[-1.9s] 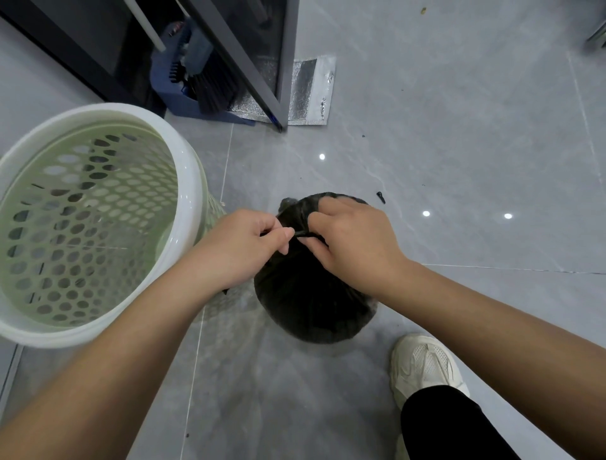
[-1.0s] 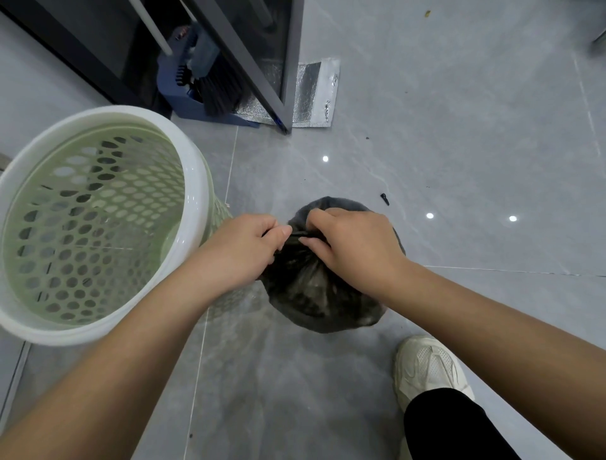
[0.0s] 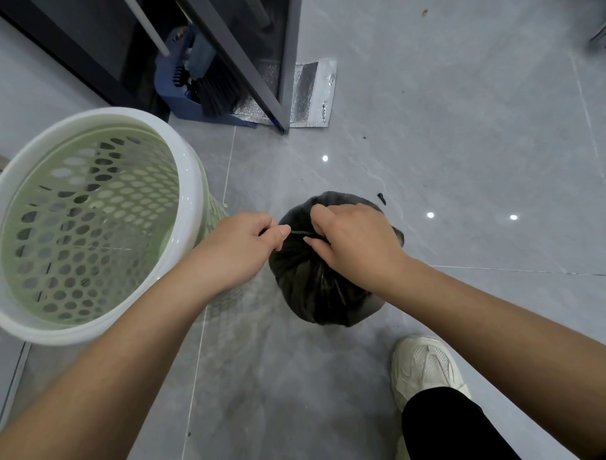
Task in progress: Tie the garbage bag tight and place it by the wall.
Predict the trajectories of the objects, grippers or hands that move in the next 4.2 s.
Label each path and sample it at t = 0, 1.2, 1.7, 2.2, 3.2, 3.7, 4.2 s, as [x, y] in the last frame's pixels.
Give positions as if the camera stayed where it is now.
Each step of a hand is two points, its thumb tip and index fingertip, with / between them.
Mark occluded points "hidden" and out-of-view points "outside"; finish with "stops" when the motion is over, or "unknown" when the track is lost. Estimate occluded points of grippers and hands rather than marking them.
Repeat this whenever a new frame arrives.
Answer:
black garbage bag with knotted top: [327, 264] [324, 258] [307, 252] [342, 249] [353, 248] [346, 293] [350, 287]
left hand: [289, 223]/[277, 250] [279, 215]/[269, 243] [279, 211]/[262, 242] [297, 233]/[284, 257] [306, 226]/[312, 246] [364, 245]/[367, 235] [348, 263]/[365, 256]
right hand: [305, 236]/[323, 232] [310, 224]/[316, 227] [307, 224]/[308, 226] [330, 221]/[329, 228] [383, 275]/[364, 273] [364, 284]/[361, 293] [367, 281]/[357, 285]

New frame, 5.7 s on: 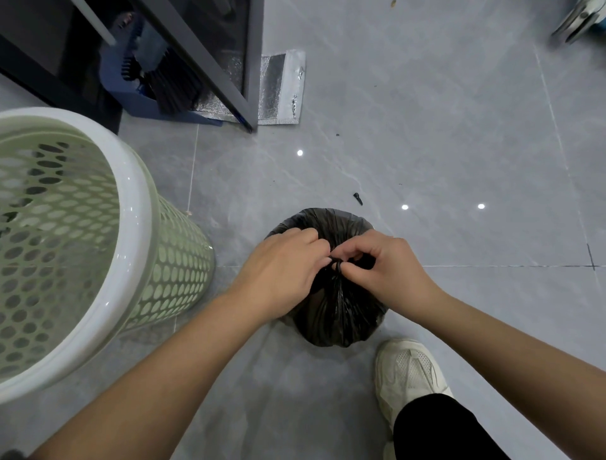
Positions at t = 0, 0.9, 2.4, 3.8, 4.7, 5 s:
black garbage bag with knotted top: [329, 280] [335, 289] [332, 265] [326, 251] stops
left hand: [327, 254]/[315, 263] [322, 252]/[318, 273] [335, 252]/[342, 253] [333, 242]/[335, 245] [325, 234]/[327, 236] [314, 278]/[311, 251]
right hand: [340, 265]/[330, 258] [338, 262]/[331, 257] [346, 247]/[342, 245] [339, 237]/[337, 249] [349, 255]/[350, 256] [349, 251]/[340, 247]

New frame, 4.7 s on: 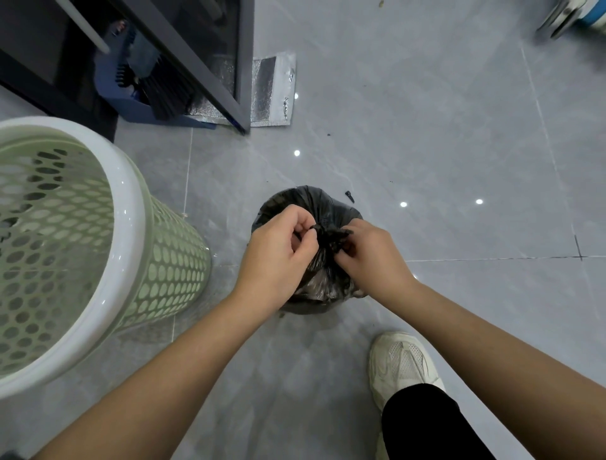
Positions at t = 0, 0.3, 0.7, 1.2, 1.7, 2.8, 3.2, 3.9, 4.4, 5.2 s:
black garbage bag with knotted top: [314, 250] [316, 252] [336, 250] hidden hidden hidden hidden hidden hidden outside
left hand: [312, 231]/[315, 232] [305, 274]/[302, 248] [306, 244]/[307, 241] unknown
right hand: [338, 251]/[339, 252] [338, 247]/[330, 243] [368, 236]/[356, 229] unknown

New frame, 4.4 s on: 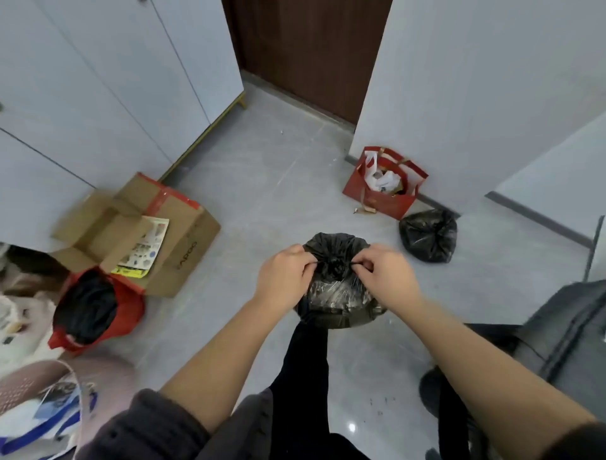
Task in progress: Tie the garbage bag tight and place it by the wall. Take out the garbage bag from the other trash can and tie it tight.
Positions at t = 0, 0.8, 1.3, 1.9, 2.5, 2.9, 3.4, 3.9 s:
black garbage bag with knotted top: [337, 281] [391, 212] [394, 222] [379, 223] stops
left hand: [313, 262]/[317, 263] [378, 203]/[379, 206] [383, 210]/[383, 212] [368, 237]/[374, 216] [364, 229]/[372, 212] [363, 219]/[372, 193] [362, 293]/[359, 251] [342, 445]/[326, 388]
right hand: [354, 265]/[351, 264] [398, 213]/[396, 214] [394, 223]/[393, 224] [376, 242]/[385, 222] [381, 237]/[386, 217] [383, 226]/[393, 202] [378, 301]/[391, 264] [362, 453]/[370, 399]

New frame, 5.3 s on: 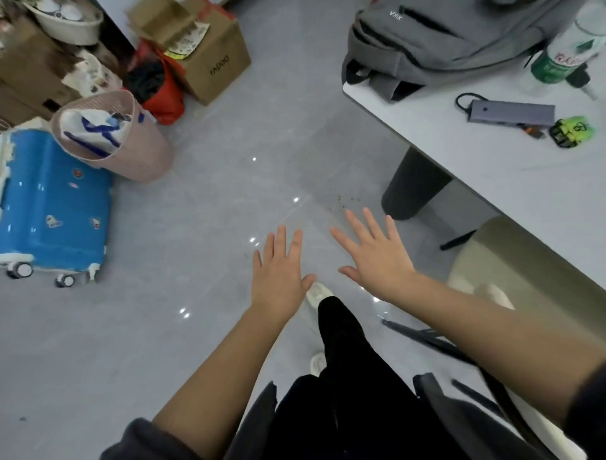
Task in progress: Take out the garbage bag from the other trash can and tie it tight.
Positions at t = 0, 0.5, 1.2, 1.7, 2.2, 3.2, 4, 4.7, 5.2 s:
left hand: [314, 268]/[295, 225] [421, 396]/[384, 354] outside outside outside outside outside outside outside
right hand: [337, 264]/[333, 222] [437, 384]/[419, 335] outside outside outside outside outside outside outside

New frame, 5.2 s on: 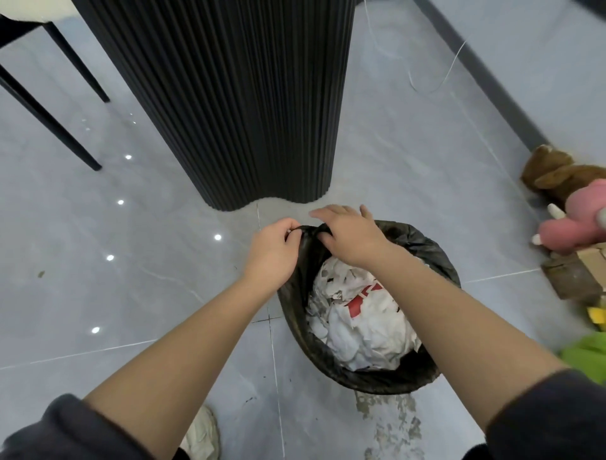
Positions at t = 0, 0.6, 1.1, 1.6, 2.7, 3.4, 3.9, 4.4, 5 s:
black garbage bag of white tissues: [367, 308] [357, 288] [354, 282] [372, 290] [398, 281] [393, 279] [406, 273] [417, 252] [218, 203]
left hand: [295, 227]/[305, 233] [293, 245]/[282, 255] [269, 249]/[279, 254] [304, 274]/[295, 294] [368, 227]/[369, 228] [327, 271]/[323, 275] [333, 271]/[328, 269] [327, 253]/[329, 250] [147, 192]/[164, 195]
right hand: [322, 232]/[313, 215] [372, 195]/[371, 197] [430, 216]/[434, 234] [449, 241]/[443, 259] [334, 263]/[357, 244] [375, 235]/[357, 248] [414, 204]/[397, 229] [473, 114]/[453, 136] [187, 45]/[178, 87]

